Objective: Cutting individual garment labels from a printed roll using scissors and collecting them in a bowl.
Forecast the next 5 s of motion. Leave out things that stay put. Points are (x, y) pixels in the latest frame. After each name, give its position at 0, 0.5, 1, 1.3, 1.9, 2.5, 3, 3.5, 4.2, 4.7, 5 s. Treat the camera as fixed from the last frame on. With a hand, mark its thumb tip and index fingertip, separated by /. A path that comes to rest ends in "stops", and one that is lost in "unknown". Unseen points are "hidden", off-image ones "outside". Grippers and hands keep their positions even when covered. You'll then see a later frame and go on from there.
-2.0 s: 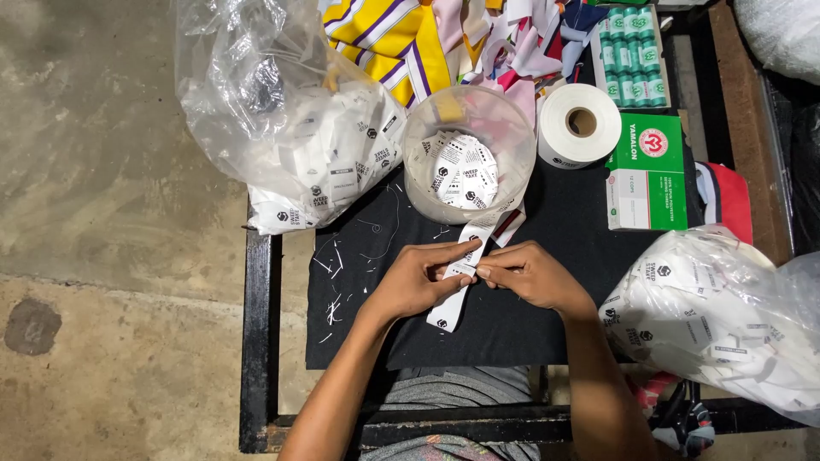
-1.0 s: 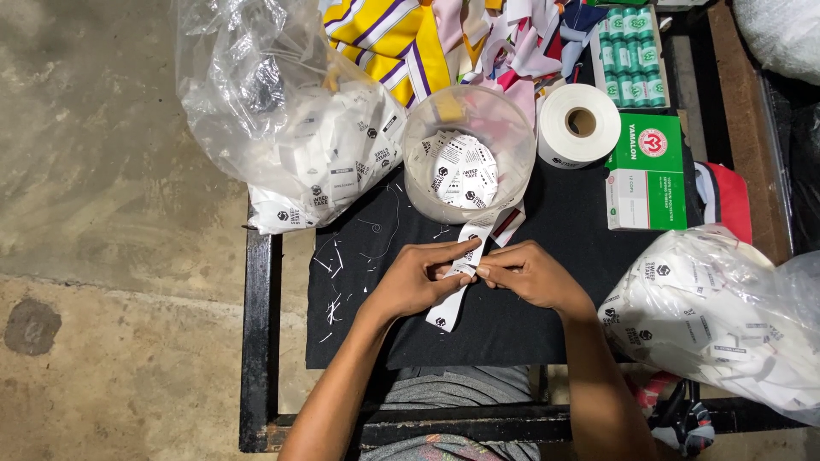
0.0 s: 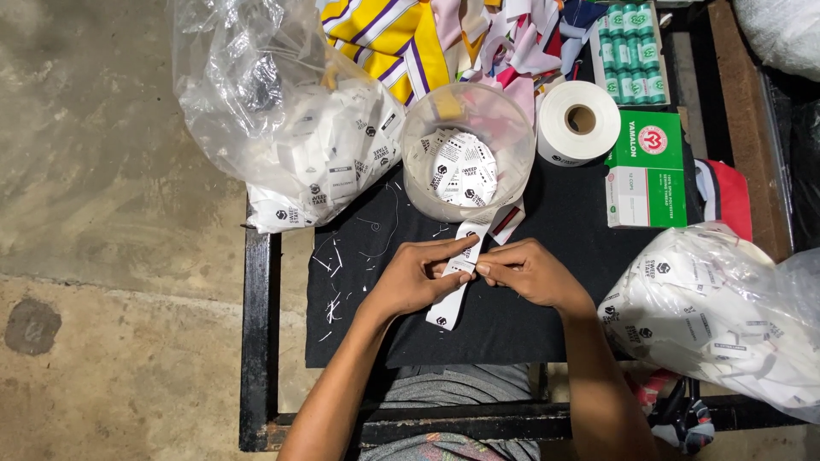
right hand: (481, 269)/(465, 274) (481, 267)/(468, 276) (480, 266)/(466, 275) (475, 266)/(475, 286) (478, 266)/(459, 267) (477, 267)/(457, 263) (477, 268)/(456, 263) (474, 267)/(454, 262) (472, 268)/(452, 258) (473, 268)/(453, 259) (482, 274)/(460, 263)

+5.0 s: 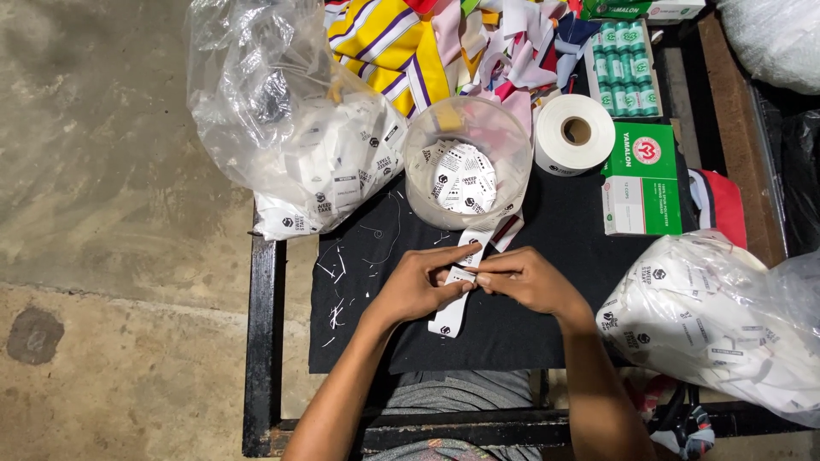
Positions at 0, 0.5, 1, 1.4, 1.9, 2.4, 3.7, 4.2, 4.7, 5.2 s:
white printed label strip: (468, 257) (470, 255) (473, 255) (481, 240) (484, 235) (486, 237) (485, 232) stops
small green thread snips: (484, 271) (505, 255) (499, 264) (498, 262) (500, 261) (499, 264) (492, 264) stops
left hand: (466, 287)/(478, 245) (466, 286)/(468, 233) (464, 282)/(469, 240) (463, 269)/(464, 246) (469, 268)/(472, 250) (468, 273)/(474, 263) (458, 260)/(466, 258) (463, 257)/(470, 254) (463, 257)/(471, 254) (462, 261)/(467, 260)
right hand: (482, 280)/(461, 269) (504, 266)/(483, 246) (491, 272)/(470, 254) (480, 273)/(468, 256) (474, 274)/(472, 270) (477, 276)/(480, 276) (478, 264)/(459, 238) (471, 268)/(461, 247) stops

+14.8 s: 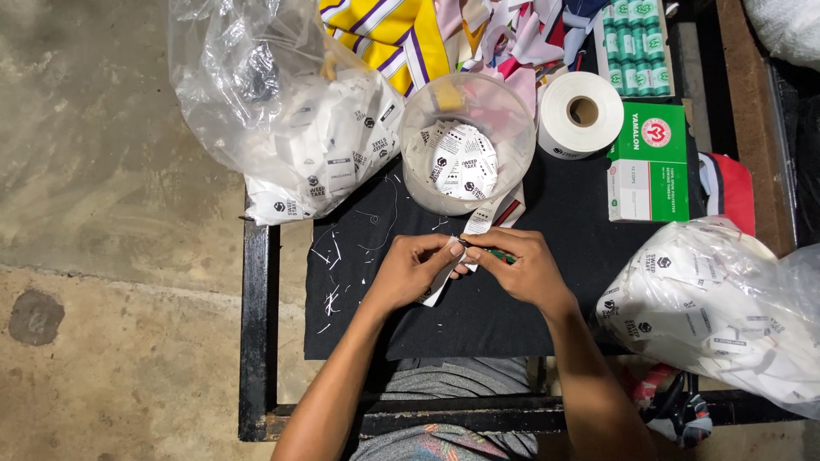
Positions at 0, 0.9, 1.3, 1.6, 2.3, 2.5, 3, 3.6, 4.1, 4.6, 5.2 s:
white printed label strip: (480, 220) (479, 221) (479, 221) (479, 221) (479, 222) (479, 221) (480, 222) (479, 224) (479, 238) stops
single white garment label: hidden hidden hidden hidden hidden hidden hidden (434, 270) (437, 260) (426, 148) (448, 154)
small green thread snips: (491, 251) (491, 253) (489, 253) (489, 253) (488, 254) (487, 254) (488, 255) (495, 250) (509, 249) (501, 246) (504, 239)
left hand: (466, 248)/(477, 247) (467, 250)/(478, 253) (468, 252)/(478, 255) (466, 252)/(476, 255) (464, 252)/(472, 260) (462, 253)/(471, 261) (464, 253)/(472, 263) (461, 251)/(472, 251) (448, 240)/(457, 235) (489, 135)/(499, 117) (479, 138)/(484, 129)
right hand: (468, 250)/(459, 240) (468, 251)/(459, 241) (467, 250)/(458, 240) (467, 252)/(458, 241) (465, 254)/(455, 243) (464, 255)/(455, 242) (463, 255)/(453, 244) (473, 252)/(465, 231) (479, 253)/(473, 230) (475, 246)/(480, 247) (485, 236)/(478, 228)

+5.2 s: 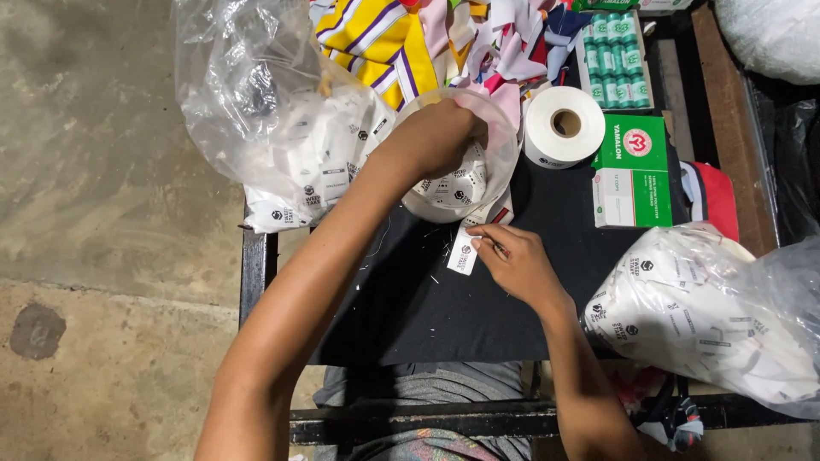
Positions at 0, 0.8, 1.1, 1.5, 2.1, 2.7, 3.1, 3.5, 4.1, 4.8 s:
white printed label strip: (466, 243) (494, 236) (483, 249) (476, 261) (458, 245) stops
single white garment label: (434, 161) (455, 167) stops
small green thread snips: (492, 243) hidden hidden hidden hidden (473, 290) (470, 290) (466, 288) stops
left hand: (466, 147)/(471, 139) (463, 264)/(467, 258) (474, 272)/(464, 261) (466, 282)/(470, 271) (452, 270)/(456, 257) (449, 268)/(454, 252) (448, 269)/(454, 255) stops
right hand: (473, 241)/(467, 233) (504, 226)/(494, 237) (490, 237)/(483, 248) (484, 247)/(474, 254) (500, 244)/(492, 230) (483, 286)/(468, 293) (476, 290)/(462, 299) (469, 285)/(488, 310) stops

